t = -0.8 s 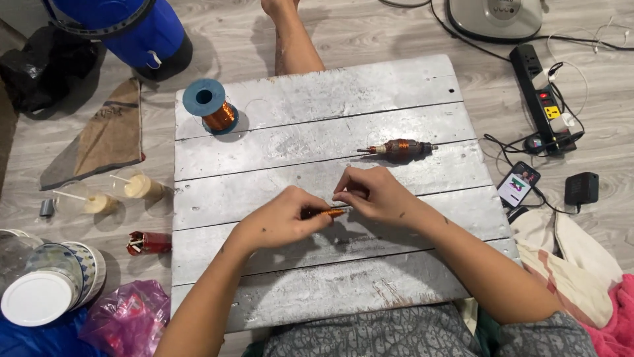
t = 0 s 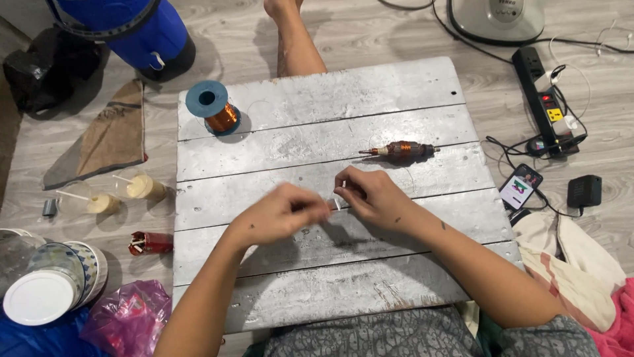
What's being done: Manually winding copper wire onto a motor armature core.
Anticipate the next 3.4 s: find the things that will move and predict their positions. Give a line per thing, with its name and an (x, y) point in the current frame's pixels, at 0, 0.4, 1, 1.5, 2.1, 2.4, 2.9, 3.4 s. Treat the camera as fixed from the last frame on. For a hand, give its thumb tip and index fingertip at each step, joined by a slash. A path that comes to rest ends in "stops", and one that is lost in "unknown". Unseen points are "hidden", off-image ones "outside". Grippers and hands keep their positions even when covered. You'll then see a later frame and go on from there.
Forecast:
small rod wound with copper wire: (321, 208) (304, 185) (299, 171) (311, 187) (309, 201) (303, 186) (311, 207) (293, 174)
left hand: (325, 206)/(325, 222) (312, 200)/(314, 200) (305, 177)/(308, 189) (313, 194)/(315, 204) (304, 207)/(302, 221) (311, 194)/(307, 207) (313, 214)/(311, 221) (308, 181)/(308, 186)
right hand: (336, 193)/(336, 190) (332, 208)/(332, 209) (332, 197)/(326, 187) (327, 205)/(326, 205) (322, 211)/(320, 210) (325, 203)/(321, 201) (325, 207)/(327, 205) (330, 190)/(323, 164)

